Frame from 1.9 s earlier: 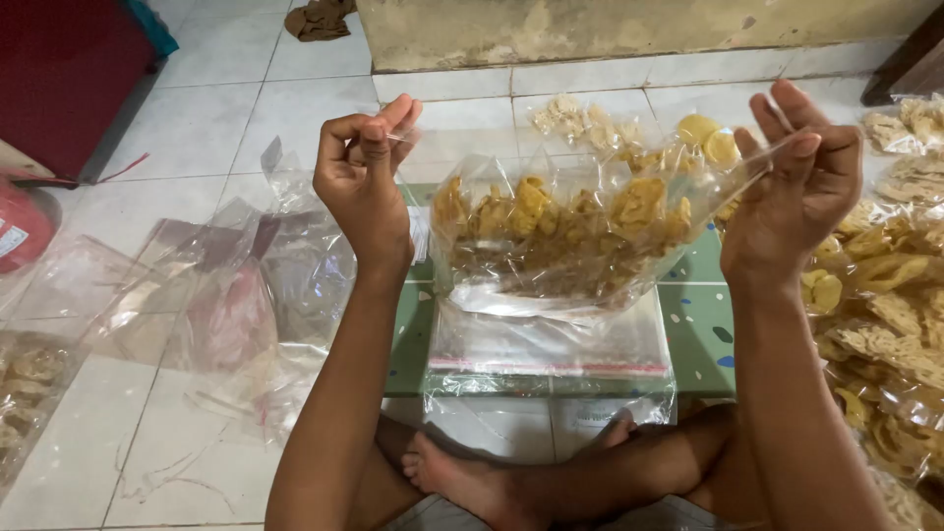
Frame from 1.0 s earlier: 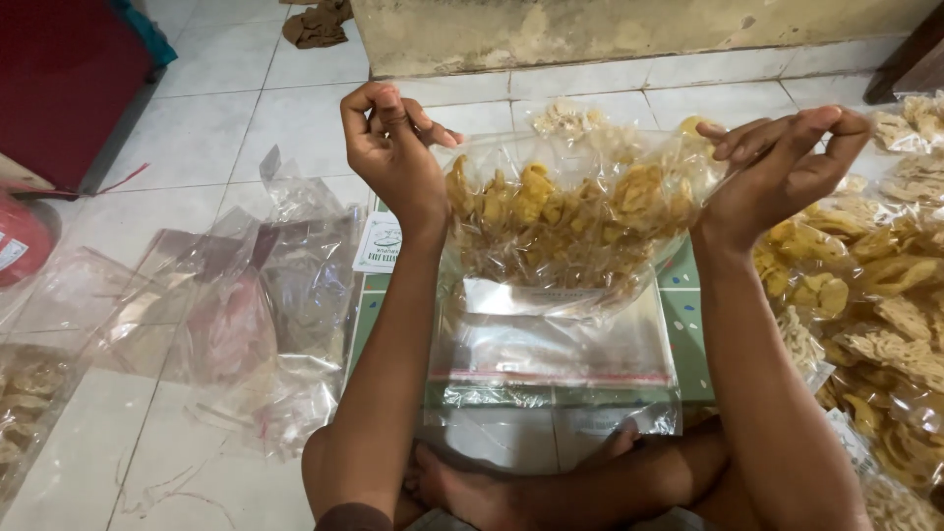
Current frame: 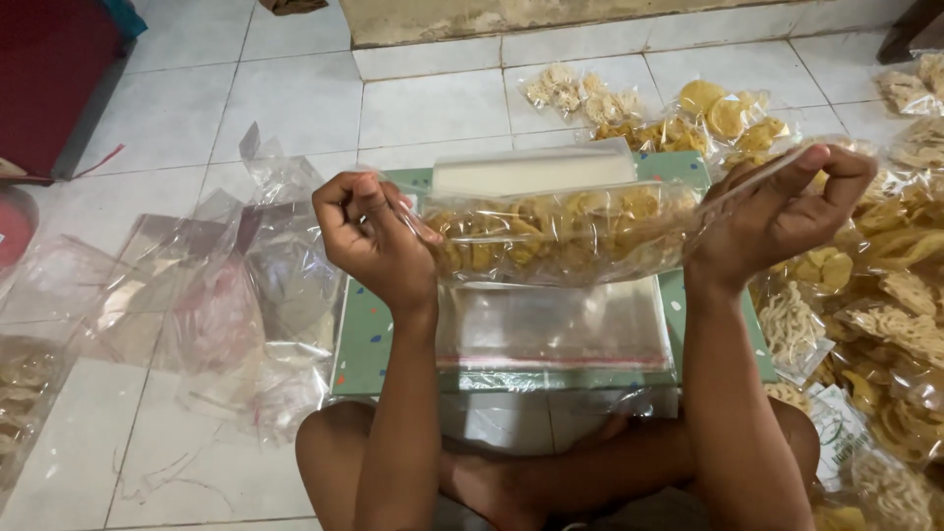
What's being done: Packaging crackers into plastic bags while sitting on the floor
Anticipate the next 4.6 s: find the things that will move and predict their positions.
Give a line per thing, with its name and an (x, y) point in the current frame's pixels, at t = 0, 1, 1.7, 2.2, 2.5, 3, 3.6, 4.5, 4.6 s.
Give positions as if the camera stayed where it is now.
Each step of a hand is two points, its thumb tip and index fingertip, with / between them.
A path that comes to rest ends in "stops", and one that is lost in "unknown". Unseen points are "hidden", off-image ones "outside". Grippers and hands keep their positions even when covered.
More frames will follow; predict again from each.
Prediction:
clear bag of yellow crackers: (561, 236) (556, 300) (549, 308) (539, 288) stops
left hand: (357, 178)/(369, 186) (363, 286)/(374, 291) (388, 359)/(392, 362) (401, 345)/(405, 348) (402, 343)/(407, 347) (403, 349)/(408, 354) (406, 348)/(414, 358) stops
right hand: (820, 156)/(802, 167) (810, 257)/(789, 277) (755, 330)/(744, 354) (709, 327)/(701, 331) (707, 328)/(699, 332) (706, 338)/(699, 342) (695, 339)/(690, 344) (680, 330)/(672, 346) (681, 331)/(671, 346)

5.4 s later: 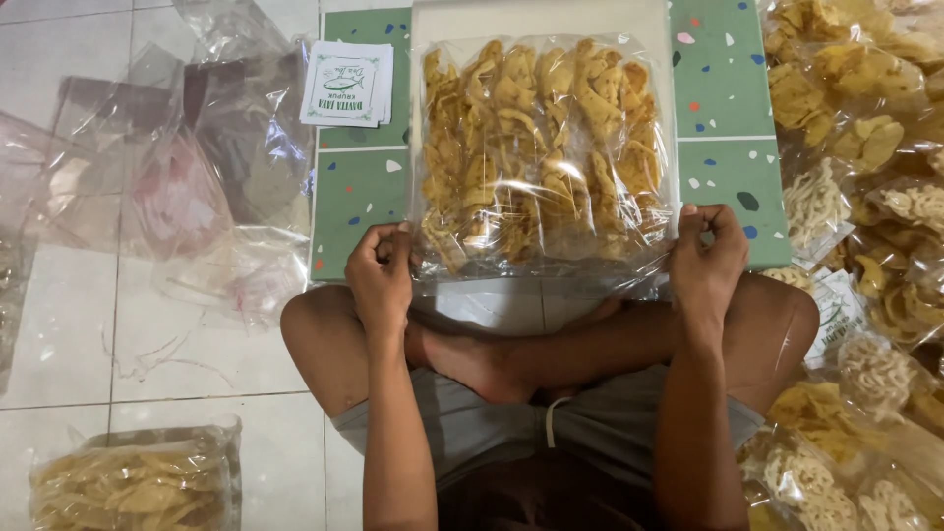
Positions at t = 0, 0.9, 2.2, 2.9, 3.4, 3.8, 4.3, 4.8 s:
clear bag of yellow crackers: (541, 153) (547, 143) (538, 122) (542, 129) (544, 137) (540, 144) (540, 140) (548, 177)
left hand: (398, 224)/(413, 234) (555, 154)/(530, 91) (557, 141)/(535, 82) (551, 154)/(537, 86) (512, 128)/(488, 74) (486, 180)/(457, 126) (547, 278)/(524, 196) (536, 261)/(554, 239)
right hand: (697, 209)/(688, 224) (620, 123)/(625, 78) (558, 143)/(583, 89) (562, 149)/(582, 92) (567, 142)/(587, 90) (583, 176)/(608, 118) (646, 242)/(684, 221) (560, 326)/(555, 334)

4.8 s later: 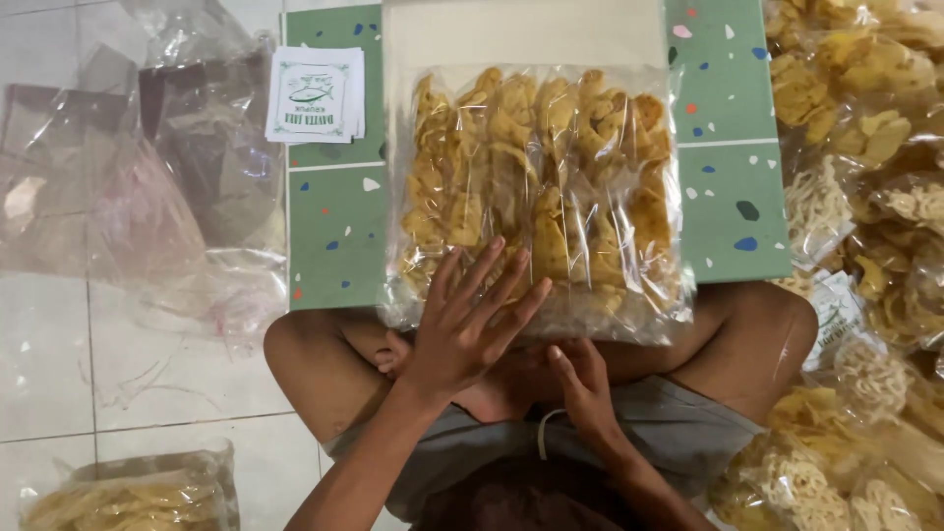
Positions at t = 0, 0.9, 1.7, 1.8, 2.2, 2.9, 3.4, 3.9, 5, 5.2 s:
clear bag of yellow crackers: (538, 199) (483, 176) (535, 157) (541, 157) (541, 149) (541, 146) (535, 153) (551, 167) (577, 159) (573, 156)
left hand: (528, 295)/(547, 280) (473, 295)/(464, 290) (550, 173)/(502, 117) (556, 166)/(507, 103) (552, 168)/(513, 107) (552, 165)/(516, 109) (555, 176)/(505, 109) (582, 360)/(575, 324) (456, 238)/(443, 208) (464, 232)/(439, 197)
right hand: (555, 349)/(550, 356) (589, 266)/(627, 219) (582, 184)/(590, 94) (568, 167)/(571, 92) (554, 156)/(567, 93) (550, 156)/(564, 99) (543, 157)/(558, 96) (570, 66)/(572, 10) (683, 208)/(713, 178) (647, 205)/(674, 180)

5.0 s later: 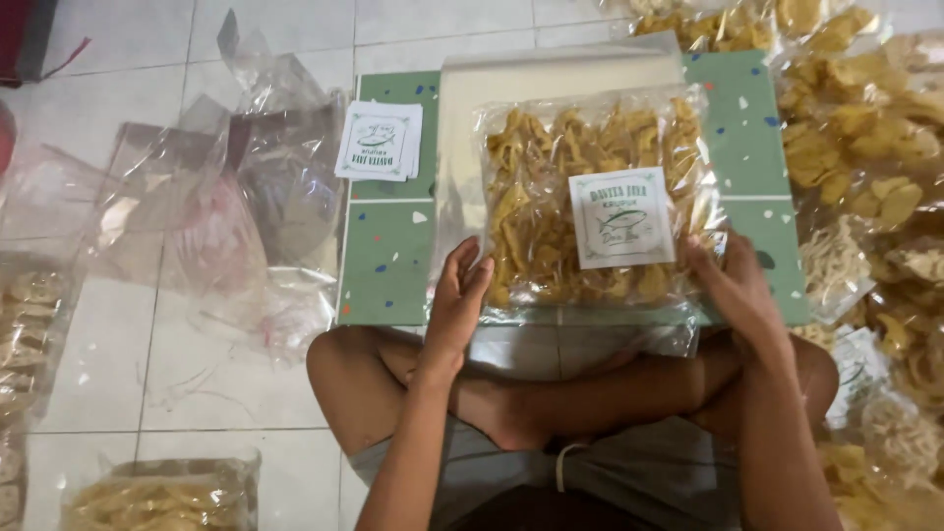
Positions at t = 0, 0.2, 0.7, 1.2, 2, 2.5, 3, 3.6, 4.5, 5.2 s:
clear bag of yellow crackers: (597, 202) (593, 199) (593, 88) (576, 98) (573, 104) (579, 92) (430, 206) (235, 355) outside outside
left hand: (487, 263)/(476, 239) (494, 259)/(473, 229) (499, 182)/(449, 146) (493, 175)/(453, 141) (483, 181)/(446, 147) (496, 175)/(459, 143) (376, 307)/(348, 293) (190, 523)/(210, 472) outside outside
right hand: (692, 248)/(722, 226) (658, 243)/(685, 225) (668, 162)/(720, 119) (648, 153)/(692, 117) (646, 159)/(667, 116) (658, 147)/(685, 117) (532, 218)/(538, 176) (319, 310)/(301, 291) (173, 530)/(171, 465) (262, 455)/(253, 440)

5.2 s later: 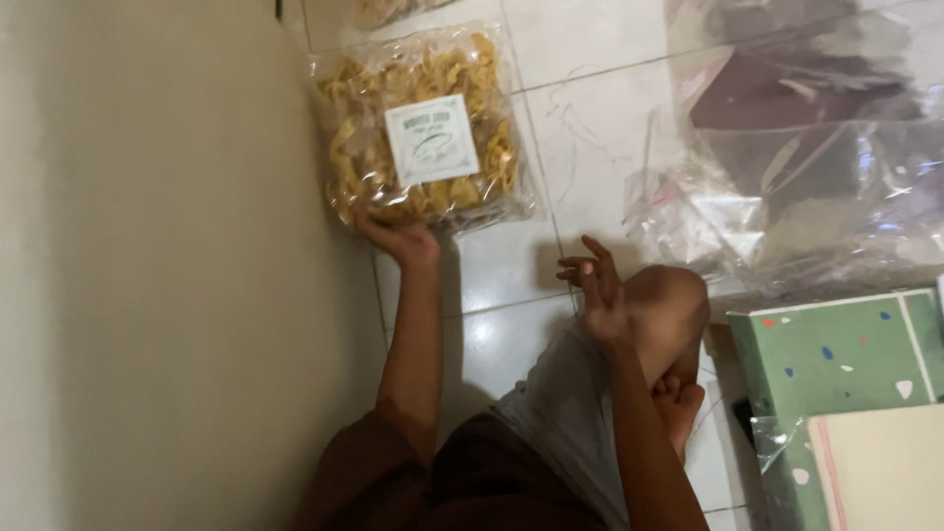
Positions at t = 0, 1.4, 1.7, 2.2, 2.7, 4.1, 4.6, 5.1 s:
empty clear plastic bag: (885, 472) (885, 472) (885, 472) (885, 472) (885, 472) outside outside outside
left hand: (354, 204)/(366, 189) (464, 116)/(429, 72) (463, 117)/(429, 74) (459, 120)/(427, 77) (448, 99)/(420, 59) outside outside outside
right hand: (590, 263)/(584, 238) (547, 299)/(554, 281) (543, 301)/(549, 283) (540, 306)/(546, 287) (680, 373)/(661, 369) outside outside outside

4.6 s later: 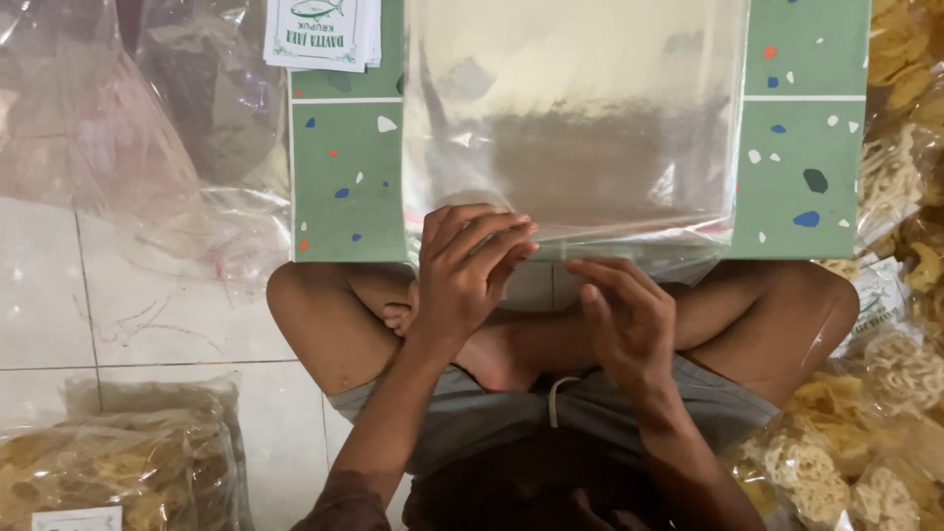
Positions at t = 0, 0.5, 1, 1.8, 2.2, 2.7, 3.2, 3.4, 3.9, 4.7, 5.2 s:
left hand: (535, 242)/(533, 232) (538, 245)/(534, 227) (577, 333)/(553, 325) (534, 240)/(521, 188) (540, 243)/(527, 203) (536, 238)/(534, 223) (525, 215)/(521, 212) (531, 221)/(530, 216) (491, 206)/(502, 182) (464, 216)/(484, 176) (487, 223)/(490, 189)
right hand: (591, 280)/(566, 269) (570, 248)/(591, 250) (557, 225)/(572, 181) (556, 254)/(582, 173) (565, 236)/(586, 163) (578, 233)/(592, 170) (588, 217)/(594, 164) (599, 220)/(602, 172) (626, 222)/(621, 184) (622, 241)/(644, 196) (618, 247)/(631, 214)

